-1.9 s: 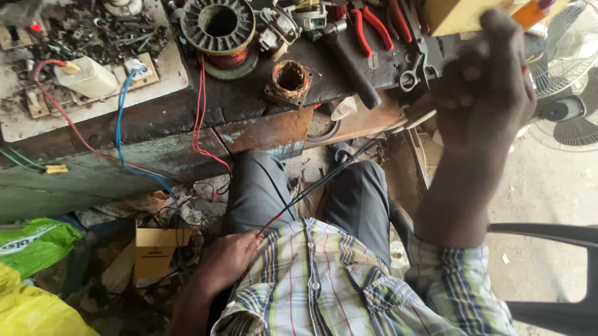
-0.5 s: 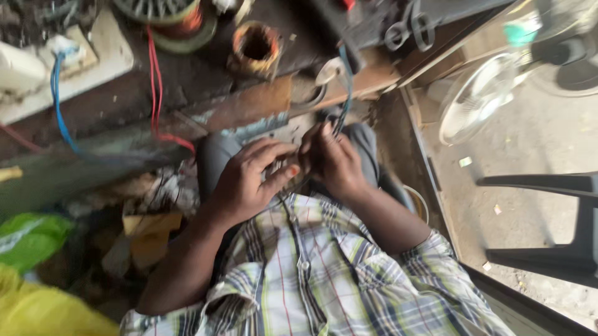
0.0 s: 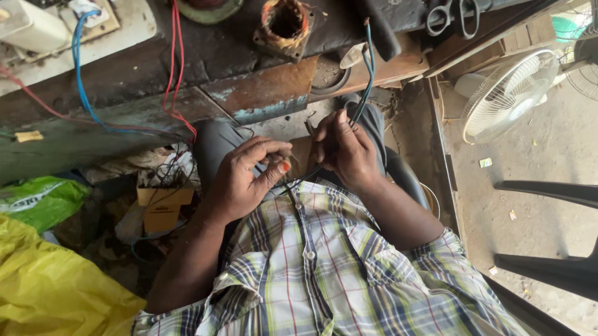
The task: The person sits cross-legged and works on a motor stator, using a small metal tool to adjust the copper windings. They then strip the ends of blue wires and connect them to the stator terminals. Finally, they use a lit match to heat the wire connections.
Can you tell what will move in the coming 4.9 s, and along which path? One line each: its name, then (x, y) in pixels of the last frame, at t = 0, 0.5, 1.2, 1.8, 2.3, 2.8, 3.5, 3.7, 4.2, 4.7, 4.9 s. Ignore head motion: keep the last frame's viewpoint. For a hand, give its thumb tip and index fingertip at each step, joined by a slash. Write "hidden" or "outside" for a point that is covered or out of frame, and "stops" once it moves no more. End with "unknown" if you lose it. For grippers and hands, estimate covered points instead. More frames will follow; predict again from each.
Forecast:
blue-tipped test lead wire: (366, 79) (310, 92) (230, 113) (240, 133) (234, 137) (296, 110) (208, 86) (20, 60) (172, 98) (267, 122) (267, 116)
blue-tipped test lead wire with red tape: (371, 79) (313, 84) (230, 111) (241, 128) (233, 132) (299, 108) (381, 86) (428, 93) (401, 57) (372, 66) (364, 78)
left hand: (288, 166)/(288, 147) (295, 145)/(292, 121) (273, 122)/(277, 123) (281, 143)/(291, 137) (276, 147)/(288, 144) (326, 132)/(329, 127) (260, 86)/(258, 88) (79, 39)/(92, 38) (230, 72)/(213, 38) (280, 124)/(262, 61) (271, 116)/(266, 91)
right hand: (346, 112)/(322, 136) (305, 128)/(294, 151) (377, 150)/(391, 129) (404, 164)/(410, 157) (419, 78)/(451, 53) (406, 43)/(418, 19) (412, 71)/(405, 73) (495, 61)/(477, 69) (414, 59)/(417, 52) (383, 74)/(387, 63) (378, 83)/(382, 75)

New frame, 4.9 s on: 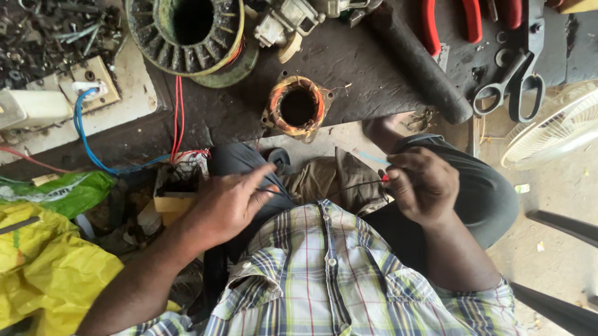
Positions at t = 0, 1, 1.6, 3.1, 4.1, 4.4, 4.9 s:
blue-tipped test lead wire: (271, 191) (299, 168) (298, 173) (274, 145) stops
blue-tipped test lead wire with red tape: (374, 159) (342, 169) (343, 168) (358, 108) stops
left hand: (274, 193)/(273, 163) (283, 177)/(279, 171) (285, 181)/(283, 167) (266, 158)/(257, 152) stops
right hand: (389, 165)/(394, 159) (359, 182)/(365, 176) (364, 174)/(372, 172) (378, 126)/(376, 122) stops

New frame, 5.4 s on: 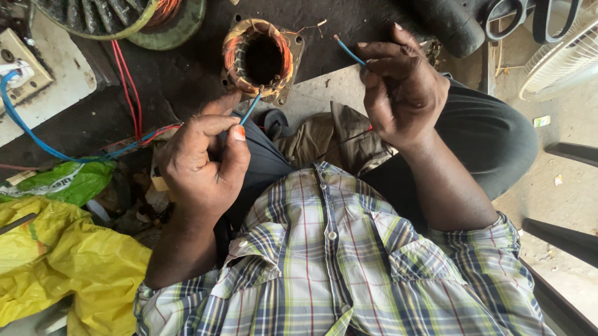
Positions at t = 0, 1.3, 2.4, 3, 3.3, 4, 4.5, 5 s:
blue-tipped test lead wire with red tape: (350, 52) (343, 55) stops
right hand: (375, 73)/(375, 74) (365, 71)/(367, 71) stops

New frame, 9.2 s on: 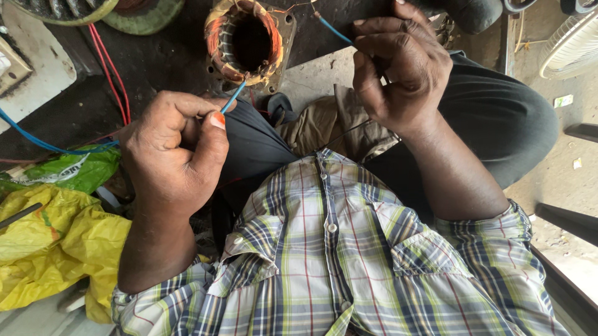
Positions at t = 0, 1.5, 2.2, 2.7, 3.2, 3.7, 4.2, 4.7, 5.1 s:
left hand: (217, 110)/(214, 115) (215, 112)/(210, 118) (216, 110)/(208, 91) (215, 105)/(208, 90) (218, 107)/(210, 92) (216, 106)/(208, 89) (219, 107)/(211, 95) stops

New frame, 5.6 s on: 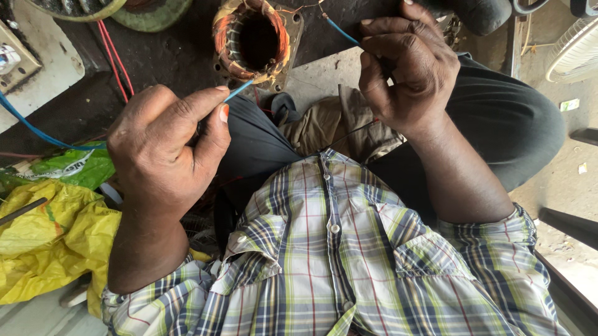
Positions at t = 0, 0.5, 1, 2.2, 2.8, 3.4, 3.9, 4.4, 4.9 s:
blue-tipped test lead wire: (238, 90) (238, 89) (237, 89) (239, 112) (273, 133) (356, 112) (362, 123) (366, 115) (367, 113)
blue-tipped test lead wire with red tape: (342, 31) (345, 32) (342, 27) (367, 81) (314, 129) (336, 102) (347, 96) stops
left hand: (227, 105)/(219, 91) (226, 106)/(218, 93) (226, 107)/(217, 89) (226, 131)/(217, 110) (258, 150)/(255, 133) (346, 144)/(337, 137) (251, 95)/(252, 64) (254, 75)/(261, 64) (265, 71)/(256, 75)
right hand: (365, 48)/(371, 47) (369, 50)/(373, 49) (367, 48)/(373, 47) (391, 87)/(388, 82) (341, 137)/(340, 129) (363, 136)/(351, 124) (366, 129)/(366, 129) stops

